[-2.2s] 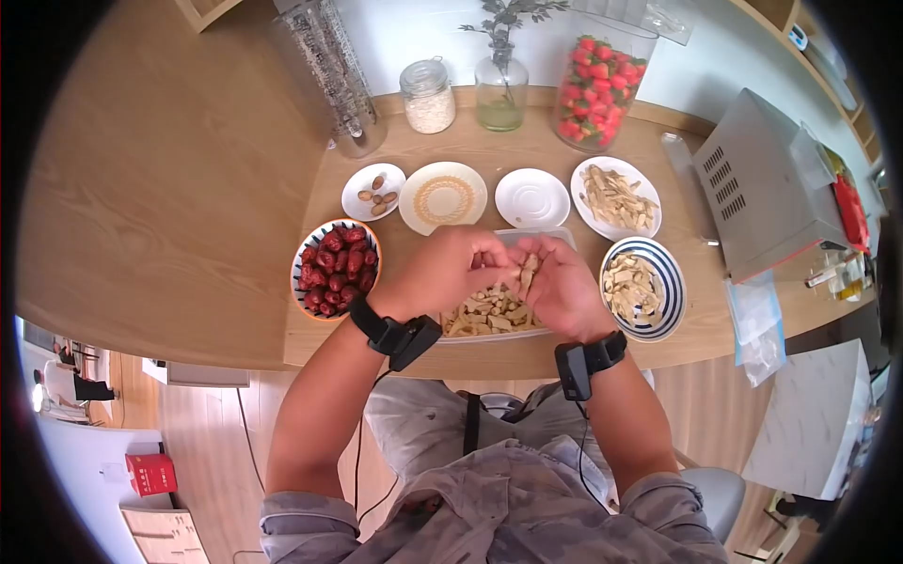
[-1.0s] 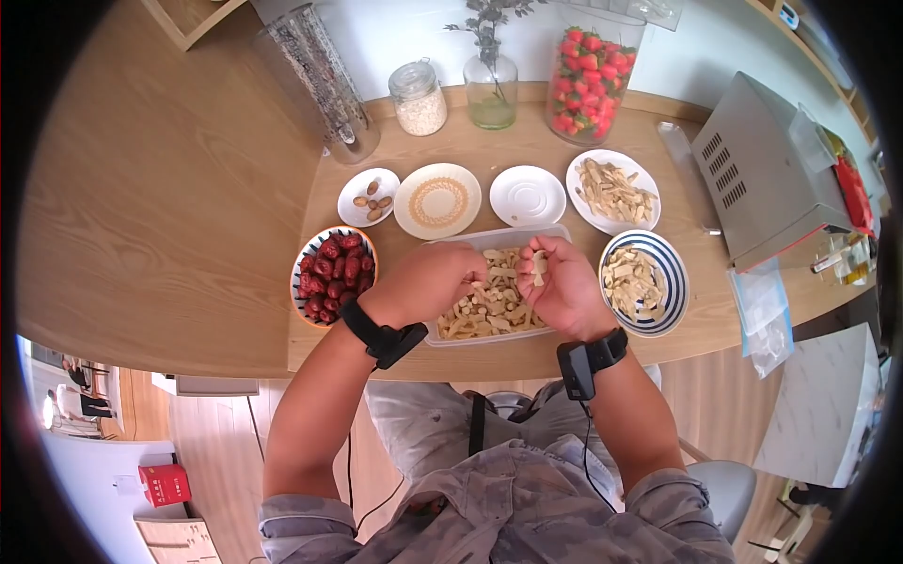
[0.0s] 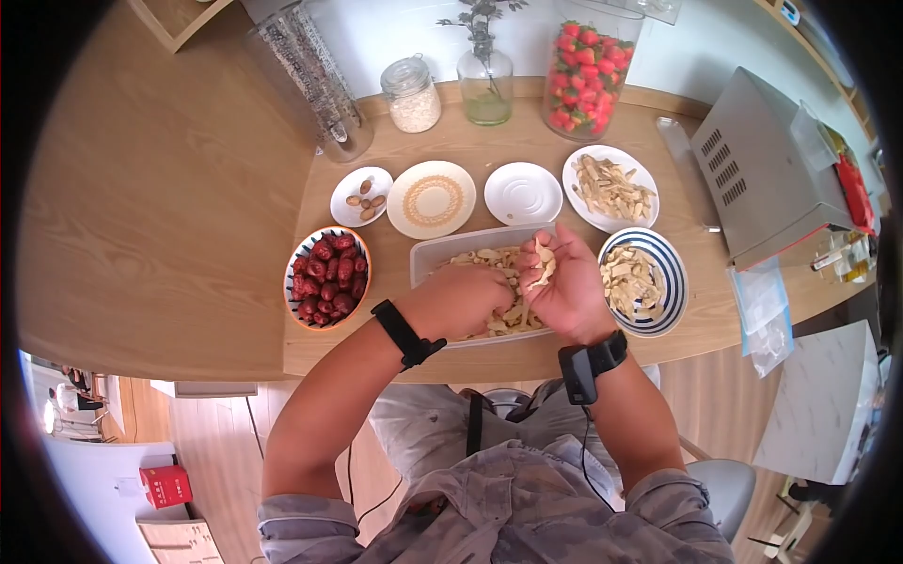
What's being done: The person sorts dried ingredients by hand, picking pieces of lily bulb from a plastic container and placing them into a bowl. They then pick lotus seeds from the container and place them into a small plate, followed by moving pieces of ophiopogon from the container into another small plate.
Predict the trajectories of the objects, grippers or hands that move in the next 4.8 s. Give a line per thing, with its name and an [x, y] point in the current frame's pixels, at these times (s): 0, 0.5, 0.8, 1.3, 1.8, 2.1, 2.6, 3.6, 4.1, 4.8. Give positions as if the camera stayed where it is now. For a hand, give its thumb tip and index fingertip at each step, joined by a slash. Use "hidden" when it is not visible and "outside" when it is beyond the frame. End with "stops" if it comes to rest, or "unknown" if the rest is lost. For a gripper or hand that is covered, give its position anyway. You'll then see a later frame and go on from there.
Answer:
handful of dried lily bulb slices: [543, 265] [542, 266] [541, 266] [513, 279] [536, 269] [534, 268] [535, 269] [554, 263] [561, 267] [558, 269]
left hand: [481, 328]/[493, 312] [486, 299]/[491, 298] [471, 279]/[486, 264] [503, 239]/[503, 237] [469, 295]/[480, 269] [447, 333]/[455, 318] [470, 297]/[472, 284] [497, 283]/[494, 265] [505, 325]/[510, 299] [491, 302]/[499, 295]
right hand: [560, 223]/[546, 238] [555, 226]/[543, 241] [547, 231]/[537, 243] [521, 238]/[496, 254] [538, 233]/[530, 247] [535, 234]/[529, 247] [535, 234]/[528, 246] [569, 222]/[541, 229] [577, 226]/[554, 229] [573, 225]/[551, 233]

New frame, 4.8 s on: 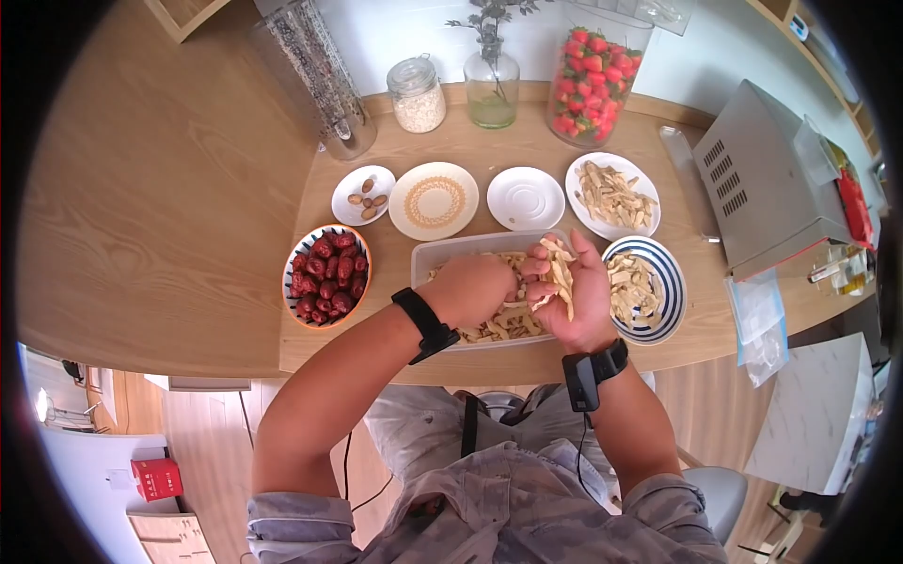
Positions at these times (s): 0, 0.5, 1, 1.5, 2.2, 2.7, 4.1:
handful of dried lily bulb slices: [559, 275] [551, 276] [551, 270] [669, 265] hidden hidden hidden
left hand: [490, 306]/[499, 299] [510, 232]/[509, 226] [478, 227]/[476, 227] [402, 248]/[403, 242] [409, 262]/[416, 257] stops
right hand: [575, 232]/[554, 238] [564, 233]/[539, 240] [564, 231]/[533, 235] [689, 230]/[667, 235] [658, 237]/[646, 251] [496, 278]/[481, 263] [505, 278]/[500, 276]

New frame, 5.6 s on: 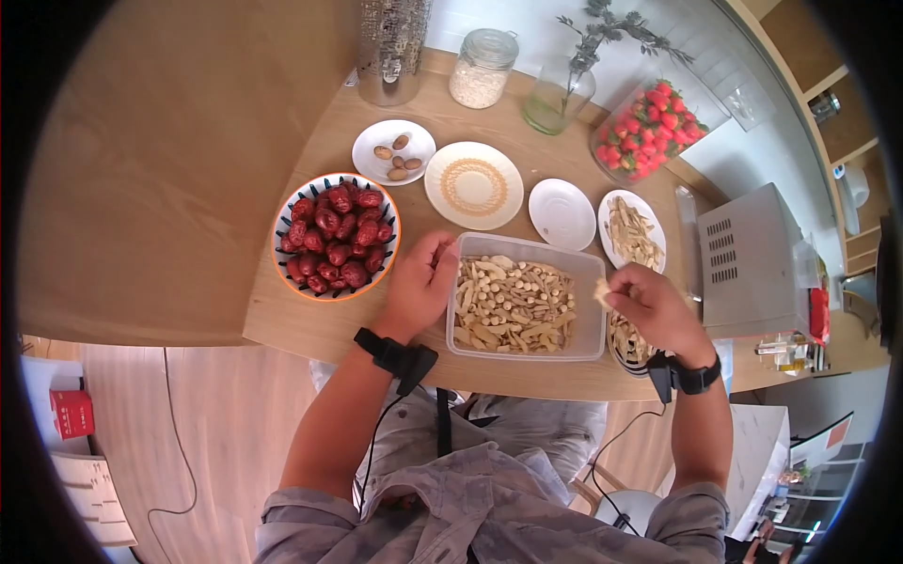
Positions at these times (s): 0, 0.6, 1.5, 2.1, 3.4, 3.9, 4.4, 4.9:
right hand: [612, 299]/[615, 294] [640, 319]/[643, 299] [557, 328]/[554, 320] [657, 328]/[662, 322] [592, 316]/[596, 308] [621, 315]/[621, 310] [570, 314]/[568, 311] [651, 316]/[652, 312]

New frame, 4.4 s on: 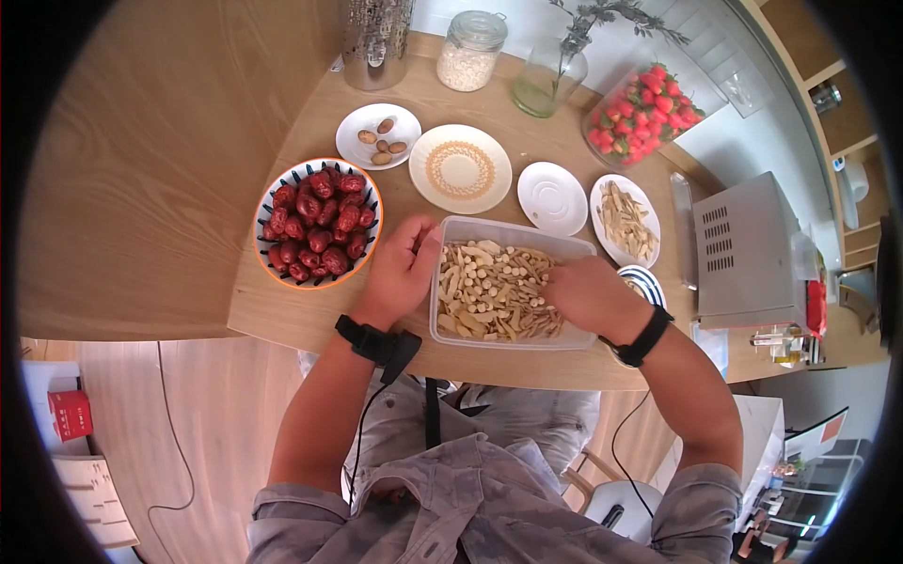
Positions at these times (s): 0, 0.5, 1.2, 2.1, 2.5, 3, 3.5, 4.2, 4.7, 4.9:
small bunch of dried lily bulb slices: hidden hidden hidden hidden hidden hidden hidden [469, 302] [460, 296] [451, 302]
right hand: [560, 301]/[558, 299] [644, 304]/[646, 300] [521, 325]/[532, 314] [648, 315]/[642, 311] [602, 304]/[600, 292] [499, 317]/[493, 308] [481, 325]/[480, 312] [481, 319]/[478, 306] [467, 311]/[462, 288] [462, 321]/[454, 298]

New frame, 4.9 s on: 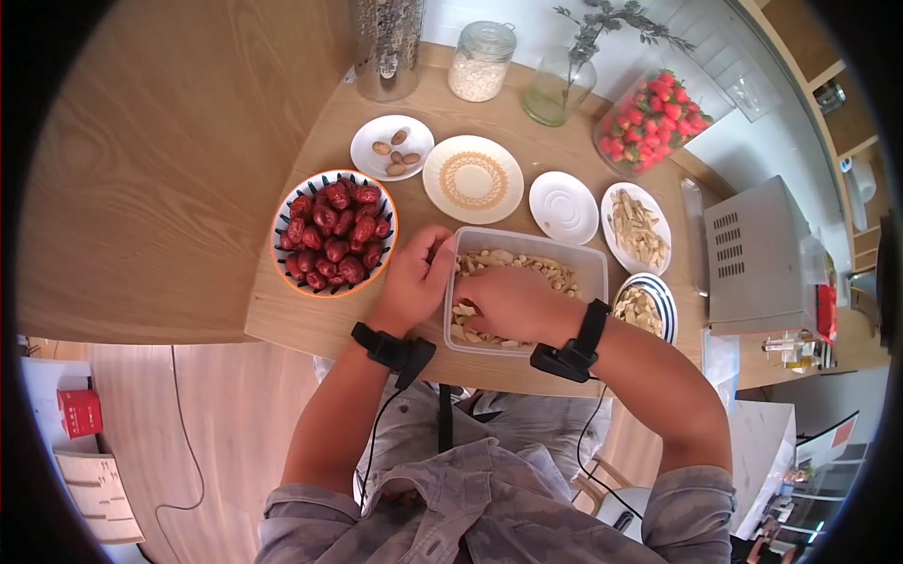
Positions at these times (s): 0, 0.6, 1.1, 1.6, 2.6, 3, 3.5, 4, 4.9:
small bunch of dried lily bulb slices: [464, 310] [555, 295] [674, 321] hidden hidden hidden hidden hidden hidden
small bunch of dried lily bulb slices: hidden hidden hidden hidden [511, 274] [494, 267] [508, 277] [486, 271] [485, 262]
right hand: [475, 329]/[468, 306] [544, 314]/[542, 304] [665, 333]/[670, 326] [659, 290]/[663, 283] [519, 282]/[514, 270] [497, 280]/[501, 271] [500, 267]/[497, 278] [464, 288]/[492, 287] [480, 280]/[484, 278]

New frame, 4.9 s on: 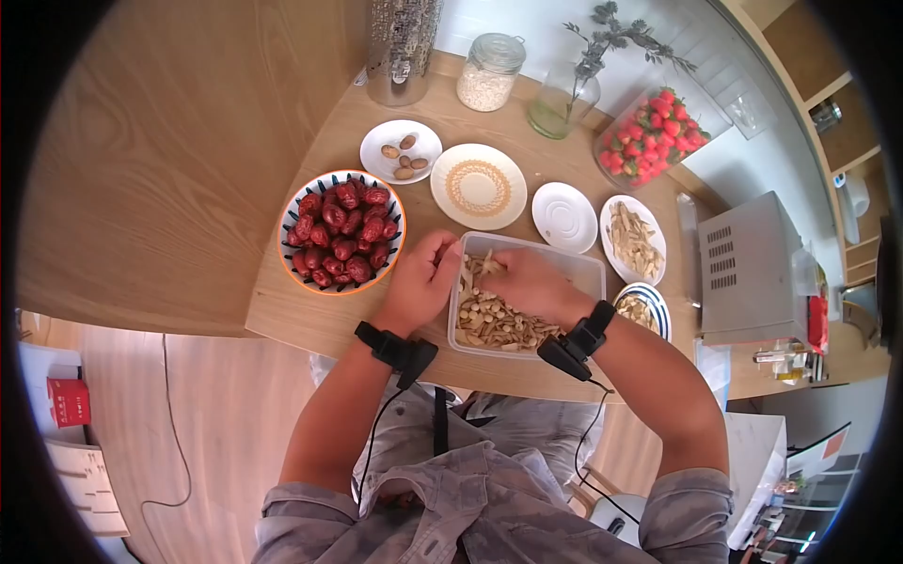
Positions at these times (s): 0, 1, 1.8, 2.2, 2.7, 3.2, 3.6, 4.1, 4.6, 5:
right hand: [483, 284]/[487, 282] [657, 324]/[660, 317] [558, 298]/[554, 284] [551, 301]/[553, 292] [550, 306]/[558, 301] [645, 329]/[648, 318] [591, 300]/[589, 296] [556, 294]/[562, 289] [542, 301]/[540, 293] [566, 290]/[567, 285]

